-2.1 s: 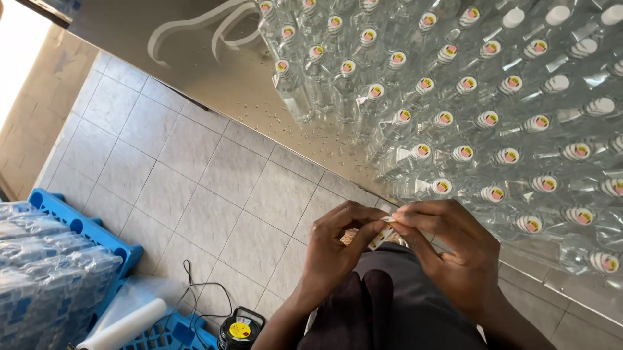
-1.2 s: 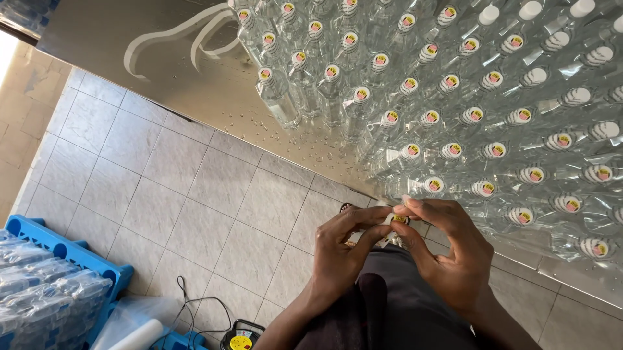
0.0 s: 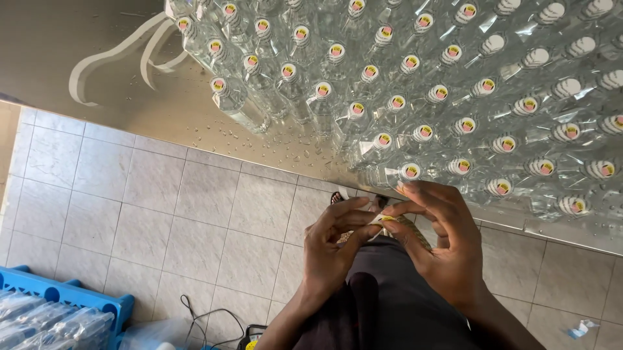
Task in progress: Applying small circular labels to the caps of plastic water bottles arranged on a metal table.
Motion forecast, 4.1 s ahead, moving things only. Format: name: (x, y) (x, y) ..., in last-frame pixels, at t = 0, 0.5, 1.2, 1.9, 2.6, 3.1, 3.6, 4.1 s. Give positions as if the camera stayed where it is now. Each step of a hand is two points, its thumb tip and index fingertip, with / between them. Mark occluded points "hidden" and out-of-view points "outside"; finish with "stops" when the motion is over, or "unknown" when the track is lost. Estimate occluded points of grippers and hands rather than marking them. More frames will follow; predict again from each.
white strip of round labels: (382, 223) (406, 216) (433, 202) (458, 194) (415, 207) (389, 215) (386, 218) (391, 223)
small round yellow and pink label: (400, 185) (446, 168) (476, 147) (598, 78) outside outside hidden hidden
left hand: (378, 229)/(367, 202) (404, 219)/(395, 219) (437, 211)/(427, 195) (462, 197)/(447, 206) unknown
right hand: (390, 224)/(408, 189) (423, 228)/(456, 182) (451, 202)/(473, 161) (512, 184)/(540, 149) outside outside (597, 81)/(615, 55) (587, 79)/(590, 56)

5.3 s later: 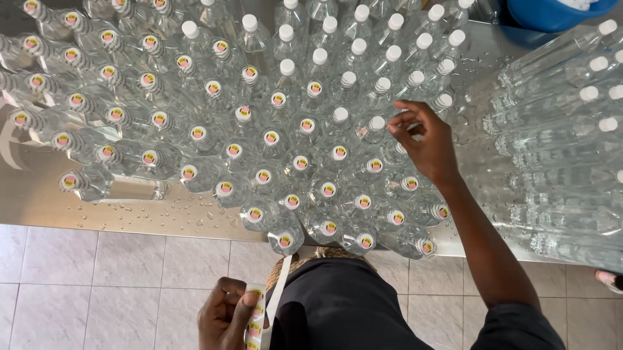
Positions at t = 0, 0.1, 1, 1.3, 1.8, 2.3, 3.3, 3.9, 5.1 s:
white strip of round labels: (256, 318) (254, 318) (253, 321) (249, 325) (249, 327) (244, 330) outside (215, 346) outside
left hand: (254, 292)/(252, 301) (252, 293)/(249, 303) (251, 289)/(247, 301) (247, 292)/(242, 306) (246, 294)/(244, 307) (241, 297)/(238, 311) (212, 316)/(211, 327) (215, 349)/(215, 349) outside
right hand: (391, 127)/(396, 105) (384, 120)/(387, 99) (384, 118)/(374, 103) (384, 121)/(377, 94) (349, 111)/(349, 111) (340, 112)/(342, 112) (342, 112)/(340, 95) outside/(206, 336) outside

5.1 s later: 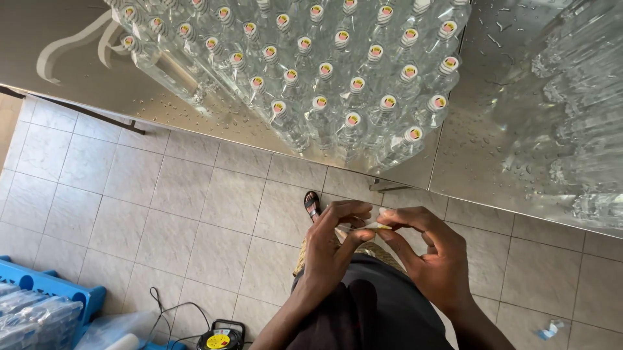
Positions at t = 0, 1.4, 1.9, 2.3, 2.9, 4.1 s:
white strip of round labels: (376, 227) (335, 204) (305, 197) (277, 178) (284, 187) (342, 153)
left hand: (373, 229)/(367, 208) (335, 200)/(338, 199) (304, 186)/(300, 190) (275, 179)/(276, 178) (299, 171)/(291, 172) (355, 142)/(344, 150)
right hand: (379, 236)/(386, 216) (347, 203)/(355, 163) (318, 192)/(324, 165) (286, 186)/(286, 141) (293, 153)/(285, 120) outside

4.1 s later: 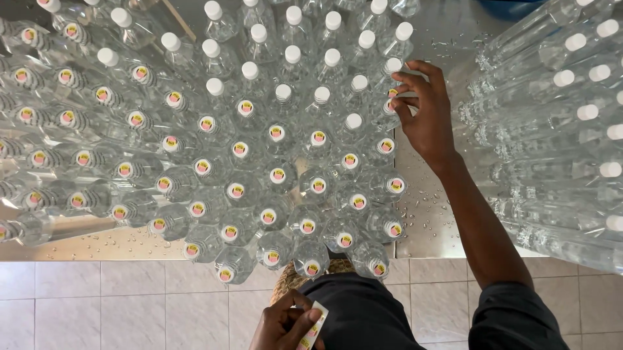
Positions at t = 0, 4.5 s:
white strip of round labels: (311, 328) (288, 304)
left hand: (322, 308)/(312, 317) (290, 293)/(279, 306)
right hand: (393, 97)/(393, 78) (361, 71)/(364, 75)

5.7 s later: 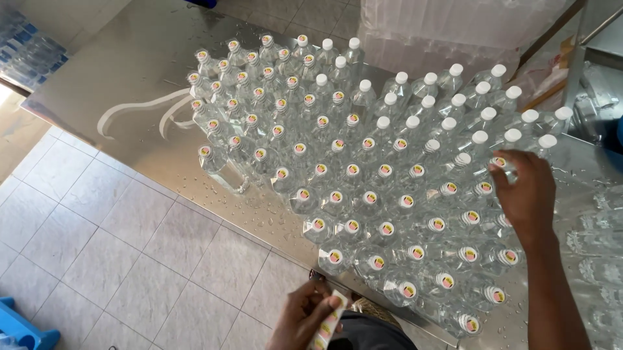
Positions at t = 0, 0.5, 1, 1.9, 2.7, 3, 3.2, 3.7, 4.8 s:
white strip of round labels: (328, 322) (322, 310) (320, 299) (315, 297) (327, 294) (326, 298) (325, 294) (335, 292) (295, 304)
left hand: (337, 296)/(328, 303) (328, 298)/(315, 311) (314, 299)/(318, 286) (320, 303)/(311, 290) (332, 301)/(314, 297) (334, 311)/(316, 301) (331, 308)/(326, 286) (334, 301)/(333, 290) (318, 311)/(314, 301)
right hand: (488, 169)/(492, 157) (322, 312)/(321, 291) (321, 305)/(323, 295) (325, 304)/(328, 287) (344, 305)/(347, 290) (334, 307)/(345, 270) (336, 303)/(348, 269) (344, 296)/(356, 279) (328, 319)/(331, 297)

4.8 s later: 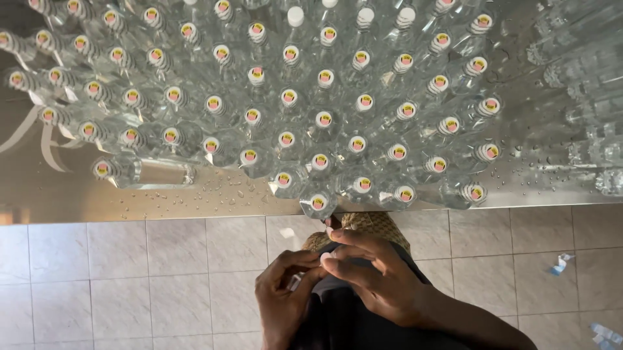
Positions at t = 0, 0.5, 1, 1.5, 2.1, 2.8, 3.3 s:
white strip of round labels: (300, 276) (307, 277) (310, 262) (312, 249) (318, 242) (327, 245) (326, 249)
left hand: (326, 269)/(317, 262) (310, 270)/(302, 262) unknown
right hand: (340, 276)/(330, 261) (403, 104)/(425, 56) (407, 13)/outside (411, 15)/outside (410, 0)/outside (370, 10)/outside (391, 26)/outside

